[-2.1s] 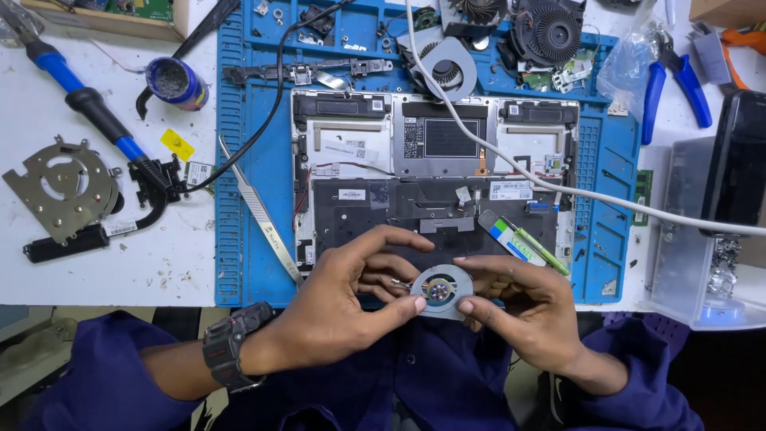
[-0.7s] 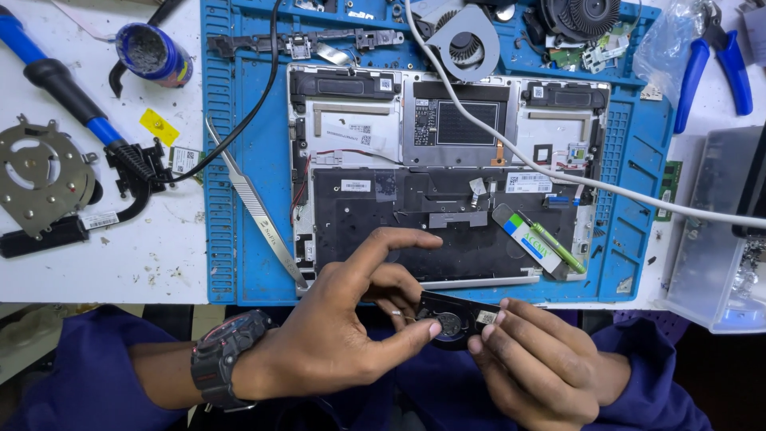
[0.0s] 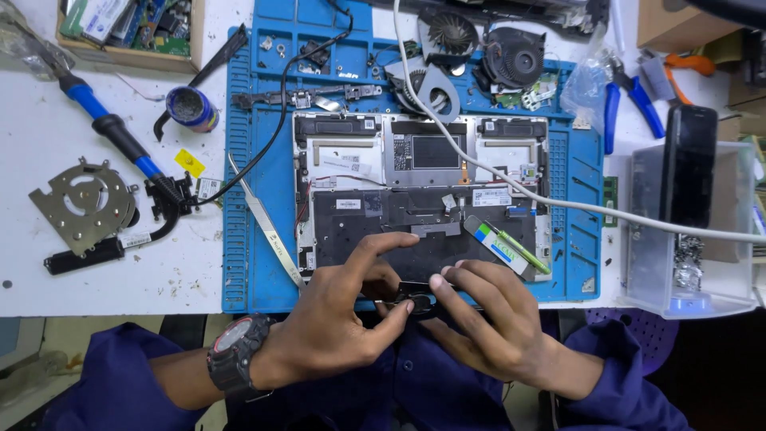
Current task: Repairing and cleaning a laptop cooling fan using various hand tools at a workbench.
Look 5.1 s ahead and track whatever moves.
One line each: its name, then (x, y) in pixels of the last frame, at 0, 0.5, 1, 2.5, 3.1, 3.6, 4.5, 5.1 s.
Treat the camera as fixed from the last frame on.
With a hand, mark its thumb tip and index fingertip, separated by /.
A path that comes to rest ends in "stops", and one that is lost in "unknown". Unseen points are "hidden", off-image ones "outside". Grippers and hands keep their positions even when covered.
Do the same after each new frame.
small black and silver laptop fan: (415, 298) (431, 287) (429, 304) (429, 295) (462, 294) (438, 301) (438, 342) (440, 340)
left hand: (412, 308)/(417, 239) (413, 321)/(428, 244) (395, 291)/(415, 287) (416, 309)/(416, 306) (424, 318)/(426, 259) (419, 300)/(415, 243) (404, 375)/(418, 371) (412, 357)/(421, 354)
right hand: (421, 317)/(436, 283) (436, 313)/(449, 257) (432, 327)/(448, 275) (428, 321)/(443, 275) (477, 299)/(444, 287) (453, 306)/(432, 297) (458, 335)/(449, 319) (459, 331)/(450, 321)

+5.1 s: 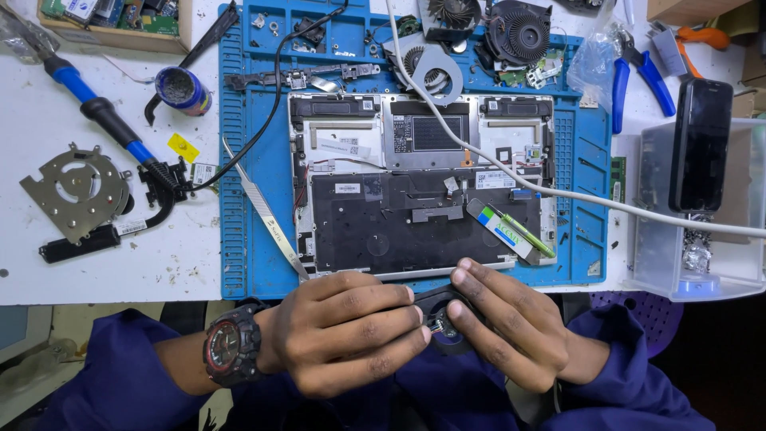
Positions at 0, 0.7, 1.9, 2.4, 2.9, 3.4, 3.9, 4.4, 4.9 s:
small black and silver laptop fan: (442, 321) (421, 280) (299, 147) (294, 141) (287, 140) stops
long white cable: (522, 182) (522, 182) (522, 182) (522, 182) (522, 182) (522, 182) (579, 109) (645, 2) (538, 182)
left hand: (413, 339)/(422, 336) (393, 274)/(396, 279) (287, 186)/(297, 156) (274, 189)/(294, 152) (289, 203)/(299, 159) (314, 210)/(336, 192) (325, 214)/(342, 197) (328, 218)/(341, 199) (336, 232)/(346, 208)
right hand: (462, 312)/(452, 303) (454, 296)/(457, 282) (527, 316)/(524, 296) (658, 339)/(677, 331) (654, 323)/(664, 316) (563, 358)/(594, 336) outside/(749, 201) outside outside

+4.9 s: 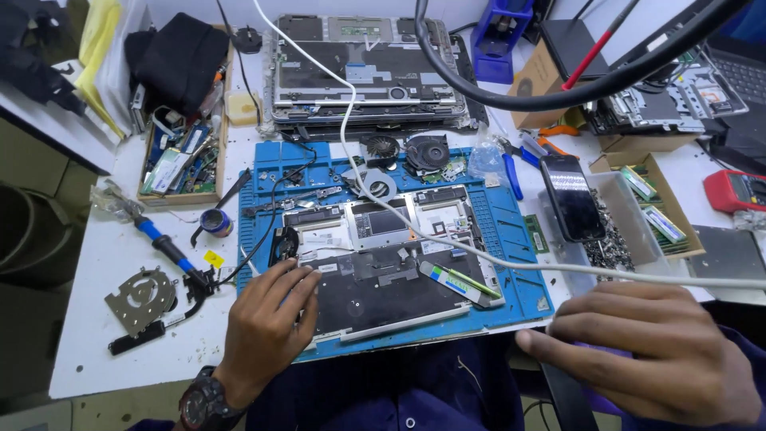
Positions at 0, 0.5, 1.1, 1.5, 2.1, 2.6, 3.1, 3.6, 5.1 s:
gray metal-covered laptop fan with wires: (381, 150) (381, 150) (381, 150) (381, 150) (387, 137) (384, 320) (374, 298) (366, 288) (359, 283)
left hand: (315, 293)/(319, 274) (321, 295)/(323, 276) (320, 296)/(324, 275) (321, 294)/(326, 276) (321, 299)/(325, 278) (374, 336)/(368, 284) (376, 322)/(380, 286) (371, 312)/(374, 286) (367, 308)/(353, 252)
right hand: (567, 369)/(522, 341) (441, 158)/(444, 158) (446, 166)/(427, 146) (407, 167)/(402, 143) (396, 146)/(395, 139) (413, 315)/(403, 305) (402, 296)/(392, 289) (397, 308)/(400, 285) (394, 316)/(389, 309)

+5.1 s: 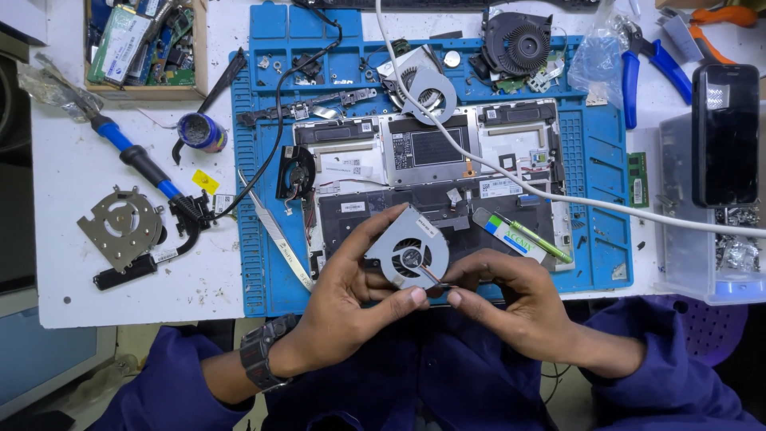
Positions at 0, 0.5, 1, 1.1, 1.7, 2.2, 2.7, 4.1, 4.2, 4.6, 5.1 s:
gray metal-covered laptop fan with wires: (409, 253) (412, 275) (411, 275) (411, 275) (412, 283) (412, 282) (414, 287) (419, 283) (419, 282) (417, 288) (402, 285)
blue-handled wire cutters: (647, 67) (647, 67) (647, 67) (647, 67) (647, 67) (647, 67) (647, 67) (647, 67) (647, 67) (647, 67) (627, 64)
left hand: (420, 294)/(403, 204) (437, 322)/(432, 237) (441, 311)/(427, 229) (440, 311)/(427, 229) (445, 322)/(430, 239) (445, 319)/(426, 237) (450, 313)/(428, 243) (442, 314)/(429, 244) (442, 315)/(431, 244) (439, 315)/(432, 248) (431, 319)/(419, 246)
right hand: (451, 296)/(444, 282) (460, 288)/(457, 284) (450, 285)/(453, 286) (450, 288)/(452, 286) (462, 291)/(462, 277) (451, 288)/(462, 286) (454, 287)/(460, 286) (591, 210)/(573, 189) (595, 208)/(578, 186) (598, 188)/(605, 150) (618, 49)/(649, 63)

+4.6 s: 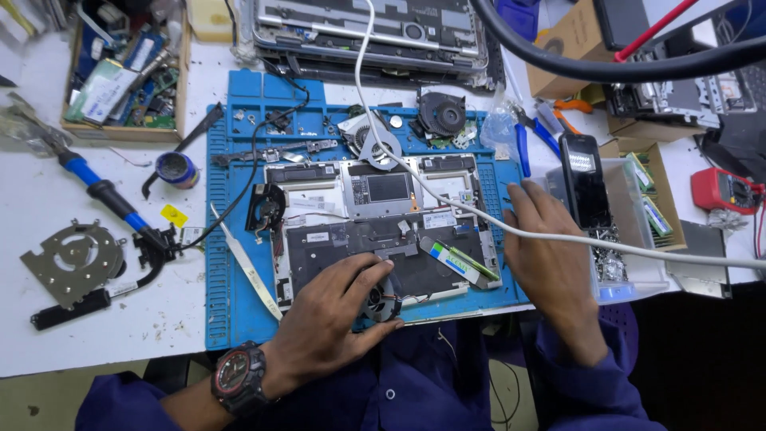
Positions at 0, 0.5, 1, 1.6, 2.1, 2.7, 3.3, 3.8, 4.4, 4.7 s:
blue-handled wire cutters: (531, 135) (514, 137) (530, 137) (525, 120) (510, 307) outside (443, 407) (497, 345) (482, 319) (483, 307)
right hand: (509, 213)/(510, 186) (510, 121)/(531, 131) (514, 121)/(526, 110) (515, 108)/(518, 79) (542, 297)/(556, 242) outside/(394, 428) outside/(439, 392) (492, 330)/(462, 321) (482, 301)/(478, 289) (455, 336)/(486, 263)

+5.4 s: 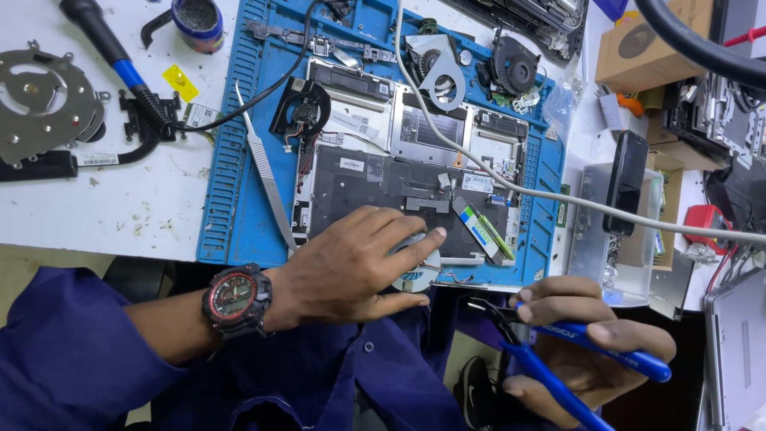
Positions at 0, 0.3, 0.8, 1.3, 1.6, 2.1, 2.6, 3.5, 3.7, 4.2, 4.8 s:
blue-handled wire cutters: (557, 354) (518, 319) (507, 303) (509, 304) (510, 303) (517, 303) (518, 304) (540, 315) (530, 318) (526, 315) (527, 313)
left hand: (424, 305)/(440, 235) (427, 298)/(438, 229) (430, 296)/(437, 224) (427, 292)/(437, 224) (427, 291)/(438, 225) (427, 291)/(439, 226) (427, 292)/(442, 226) (412, 274)/(408, 253) (413, 262)/(411, 254) (412, 251)/(415, 251) (413, 250)/(419, 252)
right hand: (510, 378)/(602, 333) (466, 332)/(535, 299) (461, 318)/(527, 295) (457, 328)/(532, 295) (463, 327)/(533, 292) (466, 330)/(535, 282) (464, 318)/(538, 292) (488, 365)/(586, 290) (473, 372)/(575, 291) (460, 359)/(575, 284) (467, 364)/(571, 278)

